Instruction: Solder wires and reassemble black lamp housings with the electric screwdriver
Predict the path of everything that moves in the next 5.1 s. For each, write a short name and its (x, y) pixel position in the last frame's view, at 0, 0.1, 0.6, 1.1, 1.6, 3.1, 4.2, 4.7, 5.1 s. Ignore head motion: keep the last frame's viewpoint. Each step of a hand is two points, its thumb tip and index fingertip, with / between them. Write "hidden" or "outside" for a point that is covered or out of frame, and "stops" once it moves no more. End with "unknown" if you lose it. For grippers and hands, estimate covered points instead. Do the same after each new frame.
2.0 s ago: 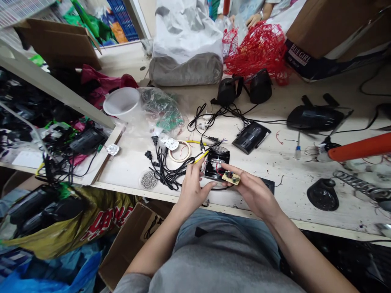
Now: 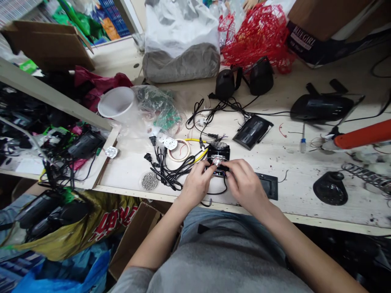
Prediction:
black lamp housing body: (218, 158) (218, 159) (215, 162) (216, 160) (215, 161) (211, 156) (211, 155) (211, 152) (214, 161)
left hand: (210, 173)/(218, 166) (209, 173)/(217, 167) (207, 178)/(217, 172) (210, 177)/(221, 172) (213, 178)/(222, 173) (210, 171)/(218, 169) (207, 171)/(216, 166) (203, 169)/(214, 165) (200, 176)/(214, 172)
right hand: (231, 172)/(220, 166) (232, 177)/(228, 177) (224, 183)/(226, 191) (229, 172)/(228, 178) (229, 177)/(228, 179) (223, 175)/(219, 171) (220, 175)/(219, 167) (220, 174)/(213, 169) (217, 184)/(213, 180)

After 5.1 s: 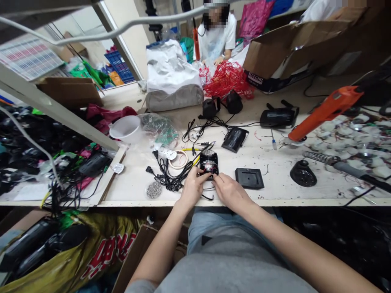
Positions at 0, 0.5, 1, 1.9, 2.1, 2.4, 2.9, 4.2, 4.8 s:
black lamp housing body: (209, 164) (213, 168) (214, 168) (215, 171) (215, 171) (213, 170) (213, 170) (212, 170) (212, 173)
curved black housing cover: (235, 139) (235, 139) (235, 139) (235, 139) (235, 139) (235, 139) (235, 139) (232, 135) (212, 167)
left hand: (200, 178)/(211, 173) (208, 183)/(210, 180) (206, 172)/(207, 172) (215, 189)/(202, 162) (216, 188)/(205, 161) (218, 182)/(205, 158) (217, 181)/(212, 162) (209, 188)/(197, 161) (212, 188)/(198, 162)
right hand: (214, 181)/(211, 179) (222, 174)/(216, 175) (217, 173)/(214, 176) (229, 164)/(227, 166) (223, 170)/(220, 172) (225, 165)/(219, 163) (223, 165)/(218, 167) (228, 148)/(236, 124) (215, 181)/(211, 155)

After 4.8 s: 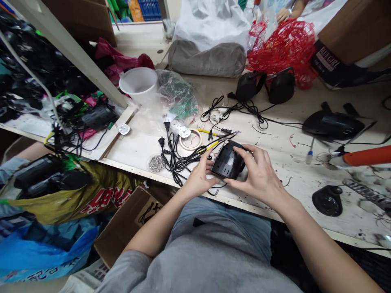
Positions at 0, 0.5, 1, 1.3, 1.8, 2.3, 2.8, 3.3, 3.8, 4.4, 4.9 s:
black lamp housing body: (225, 165) (224, 165) (225, 165) (225, 166) (226, 165) (227, 165) (227, 171) (226, 172) (233, 173) stops
curved black housing cover: (229, 160) (228, 161) (228, 160) (228, 161) (229, 161) (230, 160) (229, 167) (227, 168) (233, 169) stops
left hand: (219, 180)/(212, 148) (221, 180)/(214, 150) (221, 180)/(215, 150) (220, 180)/(215, 150) (216, 180)/(214, 148) (231, 165)/(216, 148) (238, 184)/(210, 148) (240, 181)/(212, 150) (237, 186)/(220, 155) (240, 181)/(222, 161) (240, 181)/(223, 162)
right hand: (226, 176)/(234, 147) (225, 175)/(231, 147) (224, 176)/(231, 149) (224, 176)/(231, 150) (224, 176)/(227, 151) (224, 181)/(226, 152) (223, 131)/(220, 118) (218, 140)/(218, 134) (233, 147)/(233, 155) (229, 144)/(237, 158) (233, 148)/(229, 156)

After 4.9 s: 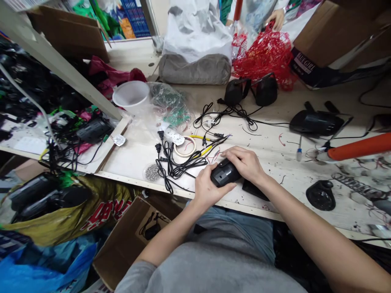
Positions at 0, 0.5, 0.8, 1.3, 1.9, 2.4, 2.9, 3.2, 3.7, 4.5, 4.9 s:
black lamp housing body: (225, 175) (224, 176) (226, 171) (221, 167) (226, 170) (230, 172) (231, 171) (231, 171) (232, 172) (226, 169) (225, 167)
curved black housing cover: (225, 172) (224, 173) (226, 168) (221, 164) (226, 167) (228, 169) (229, 169) (229, 169) (230, 170) (225, 168) (224, 165)
left hand: (235, 184)/(217, 166) (236, 185)/(219, 167) (234, 185)/(213, 165) (229, 181)/(210, 159) (230, 179)/(219, 153) (230, 185)/(222, 155) (231, 186)/(222, 159) (232, 185)/(222, 160) (235, 188)/(224, 164) (236, 183)/(217, 160) (231, 178)/(217, 158)
right hand: (225, 152)/(222, 160) (221, 155)/(225, 165) (249, 141)/(227, 149) (224, 163)/(228, 154) (224, 166)/(230, 161) (226, 170)/(234, 162) (227, 169)/(232, 160) (227, 168)/(232, 159) (228, 169)/(229, 158) (225, 170)/(224, 161) (224, 169)/(226, 155)

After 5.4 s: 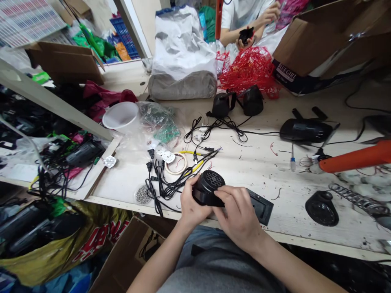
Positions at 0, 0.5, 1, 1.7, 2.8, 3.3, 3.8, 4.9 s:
black lamp housing body: (209, 189) (207, 193) (205, 195) (206, 186) (205, 189) (208, 177) (202, 181) (213, 186)
curved black housing cover: (202, 192) (205, 196) (203, 198) (205, 190) (203, 192) hidden hidden (210, 188)
left hand: (213, 198)/(199, 177) (202, 175)/(212, 183) (201, 173)/(217, 187) (198, 165)/(219, 181) (200, 169)/(219, 183) unknown
right hand: (215, 201)/(210, 195) (224, 156)/(209, 165) (222, 163)/(207, 172) (219, 161)/(204, 168) (213, 157)/(204, 167) (177, 230)/(182, 209) (200, 215)/(187, 209) (222, 169)/(214, 165)

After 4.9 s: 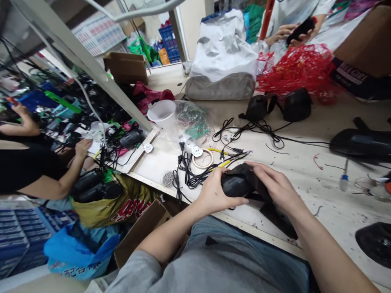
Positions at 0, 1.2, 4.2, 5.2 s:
black lamp housing body: (239, 182) (253, 191) (259, 197) (259, 202)
curved black housing cover: (237, 184) (253, 189) (260, 195) (260, 199)
flat black rectangular plate: (279, 221) (303, 205) (289, 200) (289, 200)
orange electric screwdriver: (387, 186) (387, 186) (379, 206) outside
left hand: (249, 201)/(231, 172) (253, 207)/(246, 177) (269, 211)/(263, 184) (265, 215)/(262, 191)
right hand: (253, 167)/(243, 163) (290, 210)/(297, 190) outside/(320, 178) outside/(349, 183)

